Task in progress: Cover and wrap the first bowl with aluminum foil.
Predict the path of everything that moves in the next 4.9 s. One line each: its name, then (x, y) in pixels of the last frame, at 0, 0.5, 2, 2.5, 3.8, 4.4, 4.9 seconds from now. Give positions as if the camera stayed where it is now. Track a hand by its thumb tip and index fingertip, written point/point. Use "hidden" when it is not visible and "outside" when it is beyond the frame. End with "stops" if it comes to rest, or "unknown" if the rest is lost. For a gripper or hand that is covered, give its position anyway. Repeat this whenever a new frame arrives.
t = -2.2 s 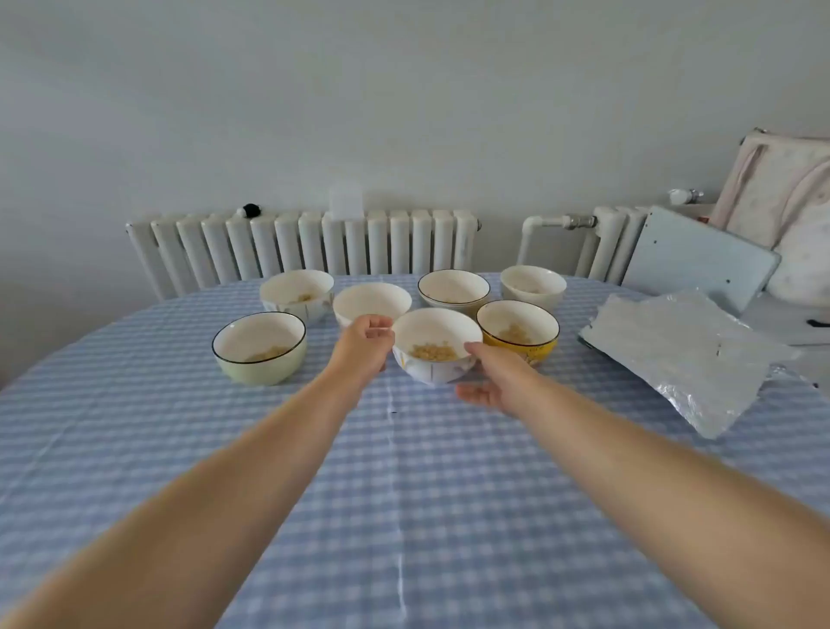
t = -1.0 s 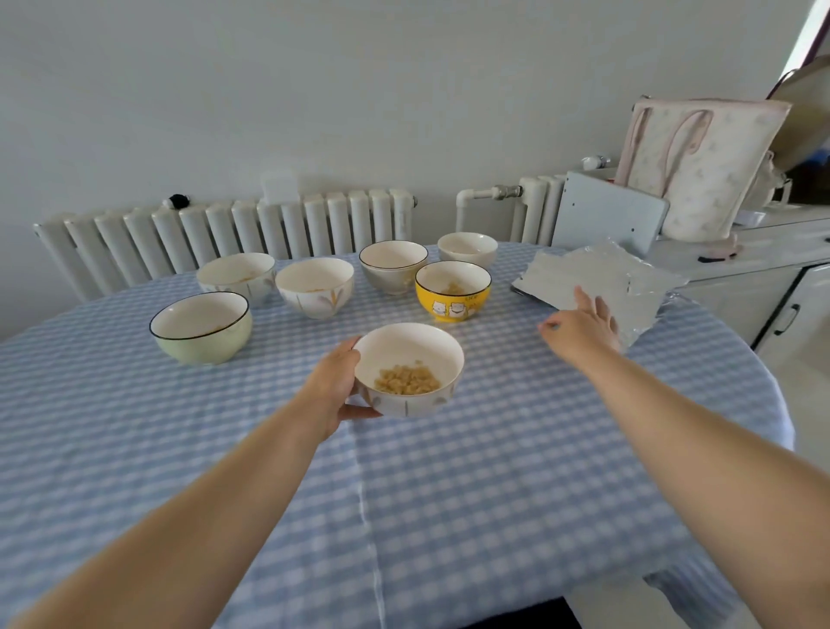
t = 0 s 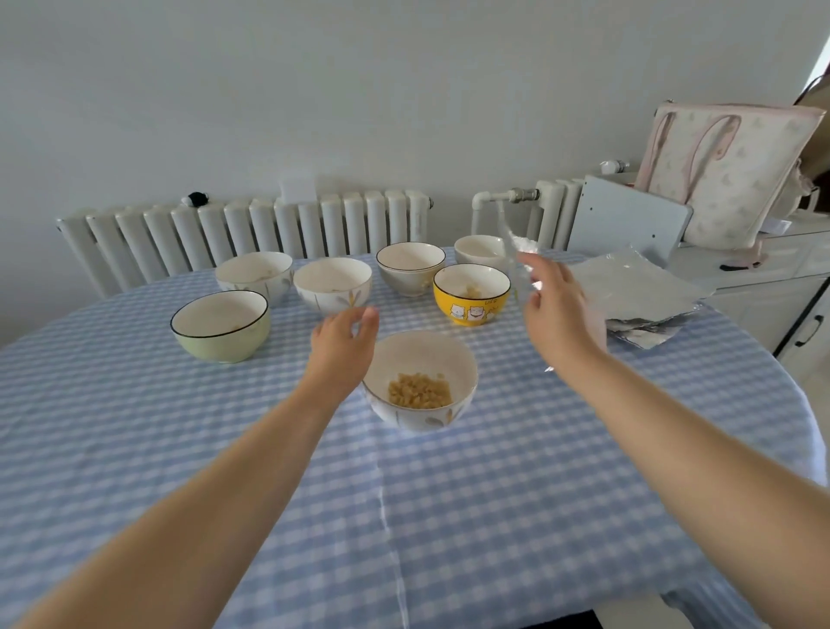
aluminum foil sheet: (529, 283) (406, 336) (429, 375) (427, 376) (426, 382) (420, 385) (429, 390)
left hand: (371, 303)/(375, 309) (361, 330)/(366, 323) (415, 369)/(425, 333) (424, 372)/(412, 336) (434, 340)/(433, 313) (376, 329)/(382, 340) (431, 350)/(422, 327)
right hand: (541, 292)/(523, 251) (424, 311)/(424, 300) (406, 370)/(414, 323) (411, 388)/(412, 319) (407, 395)/(409, 326) (412, 398)/(418, 326) (431, 346)/(423, 331)

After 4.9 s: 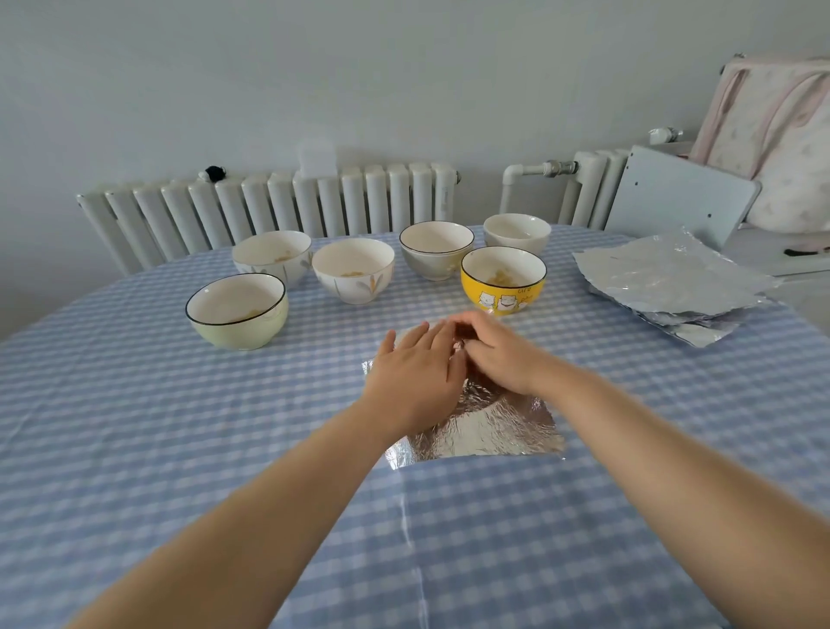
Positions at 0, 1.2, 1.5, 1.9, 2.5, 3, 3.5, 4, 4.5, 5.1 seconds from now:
left hand: (461, 348)/(451, 319) (454, 438)/(443, 343) (446, 444)/(445, 341) (449, 444)/(447, 346) (459, 345)/(465, 315) (458, 355)/(449, 319) (457, 356)/(449, 319) (457, 358)/(451, 320) (453, 361)/(452, 320) (458, 365)/(456, 322)
right hand: (460, 342)/(451, 323) (456, 429)/(454, 343) (465, 446)/(450, 339) (468, 328)/(474, 307) (468, 348)/(466, 323) (473, 334)/(459, 316) (489, 330)/(474, 315) (491, 334)/(472, 321) (490, 342)/(479, 360) (498, 322)/(489, 333)

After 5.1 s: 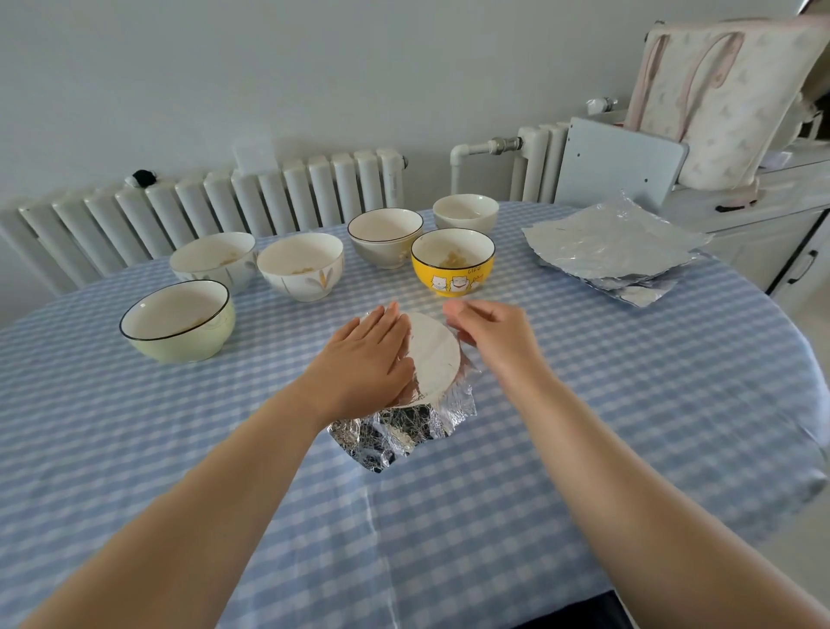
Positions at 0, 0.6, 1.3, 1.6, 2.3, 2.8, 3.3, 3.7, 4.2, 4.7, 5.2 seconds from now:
left hand: (409, 352)/(407, 310) (408, 351)/(406, 307) (409, 350)/(408, 308) (411, 352)/(409, 307) (410, 353)/(409, 309) (409, 353)/(409, 309) (411, 353)/(410, 309) (413, 353)/(399, 311) (407, 335)/(416, 305) stops
right hand: (446, 305)/(439, 317) (447, 330)/(441, 334) (449, 346)/(446, 360) (461, 354)/(452, 366) (464, 350)/(456, 356) (455, 354)/(450, 366) (468, 328)/(458, 335) (445, 351)/(447, 332) (456, 344)/(451, 351) (468, 358)/(456, 369) (462, 385)/(453, 363)

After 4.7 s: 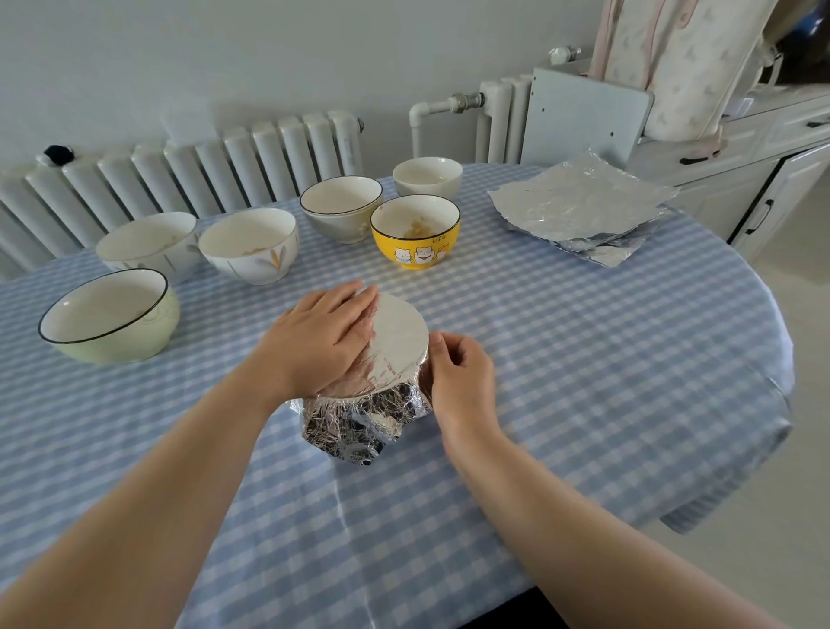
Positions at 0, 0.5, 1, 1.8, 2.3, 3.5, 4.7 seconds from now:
white patterned bowl with food: (368, 366) (367, 365) (368, 367) (373, 379) stops
aluminum foil sheet: (371, 364) (369, 364) (370, 366) (384, 382) stops
left hand: (370, 321)/(376, 283) (372, 320)/(378, 286) (375, 327)/(374, 284) (397, 355)/(389, 301) (424, 402)/(397, 302) stops
right hand: (437, 334)/(425, 347) (433, 363)/(421, 341) (413, 333)/(415, 360) (414, 317)/(403, 306) (418, 325)/(417, 338) (432, 361)/(422, 349) (443, 337)/(439, 360)

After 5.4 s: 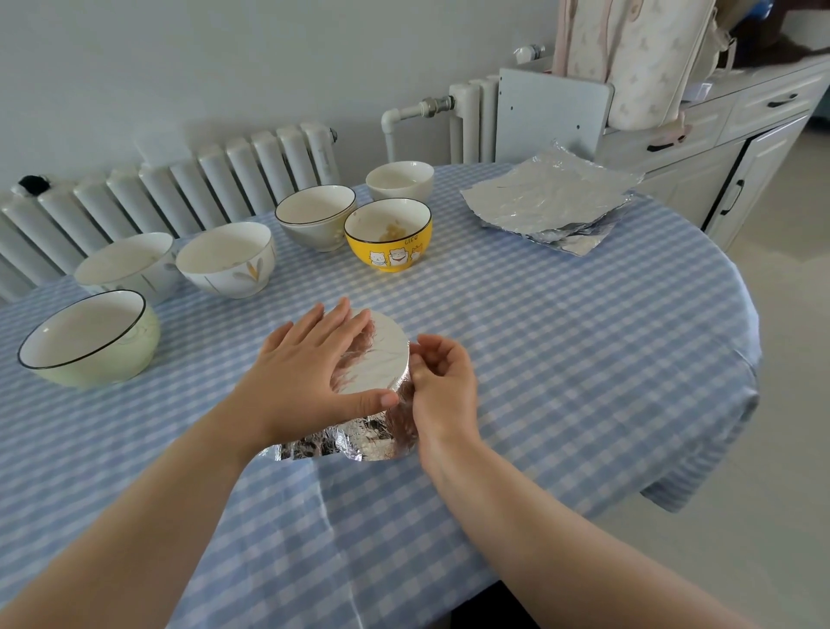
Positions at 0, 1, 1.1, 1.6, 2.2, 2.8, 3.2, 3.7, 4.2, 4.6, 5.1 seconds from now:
white patterned bowl with food: (350, 379) (349, 379) (349, 374) (345, 371) (349, 372) (348, 372) (349, 372) (351, 372) (351, 370) (336, 369) (332, 372)
aluminum foil sheet: (355, 377) (354, 376) (354, 371) (350, 366) (355, 372) (355, 372) (356, 372) (356, 372) (353, 369) (338, 373) (336, 375)
left hand: (392, 397)/(368, 303) (394, 391)/(351, 291) (395, 379)/(345, 289) (397, 359)/(338, 291) (360, 342)/(337, 294) (359, 341)/(338, 294) (360, 342)/(339, 293) (364, 343)/(337, 294) (379, 336)/(342, 293) (346, 327)/(304, 294) (345, 332)/(325, 294)
right hand: (415, 358)/(415, 342) (389, 353)/(420, 338) (387, 346)/(416, 325) (400, 323)/(397, 335) (406, 340)/(402, 357) (420, 366)/(403, 347) (407, 369)/(400, 352) (407, 386)/(399, 373) (379, 348)/(390, 370) (373, 331)/(381, 342) (383, 311)/(376, 327)

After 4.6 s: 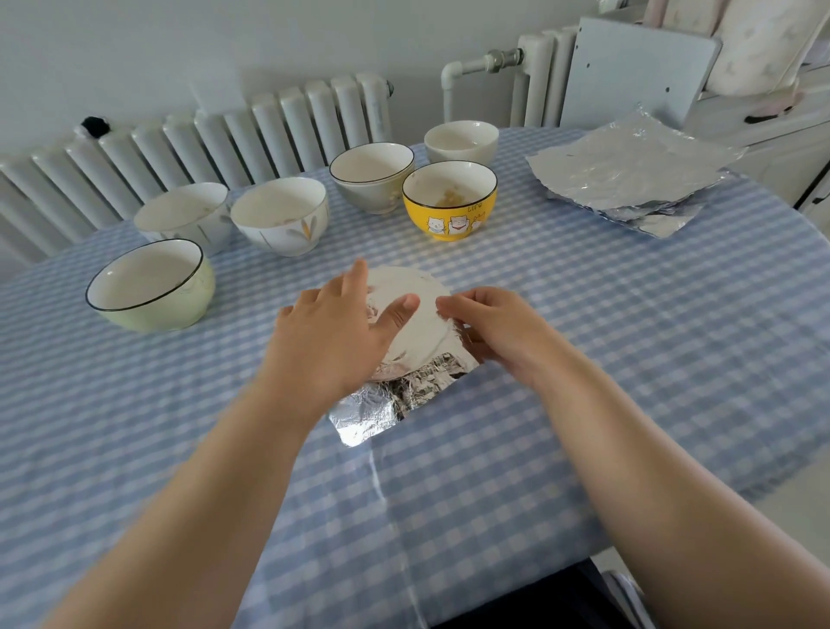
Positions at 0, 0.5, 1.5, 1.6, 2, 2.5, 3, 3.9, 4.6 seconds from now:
white patterned bowl with food: (393, 340) (389, 342) (393, 340) (393, 340) (391, 341) (391, 341) (385, 340) (391, 344) (404, 352)
aluminum foil sheet: (396, 344) (393, 346) (397, 344) (396, 344) (396, 345) (396, 347) (390, 346) (397, 352) (411, 358)
left hand: (413, 298)/(363, 258) (410, 303)/(384, 259) (405, 303)/(385, 263) (404, 304)/(384, 263) (405, 304)/(386, 262) (406, 305)/(387, 263) (393, 300)/(378, 262) (424, 308)/(383, 269) (442, 339)/(415, 271)
right hand: (432, 303)/(441, 316) (447, 282)/(436, 299) (461, 307)/(454, 327) (461, 312)/(452, 329) (461, 325)/(454, 326) (452, 342)/(441, 336) (464, 367)/(460, 386) (432, 308)/(439, 309) (461, 255)/(454, 278)

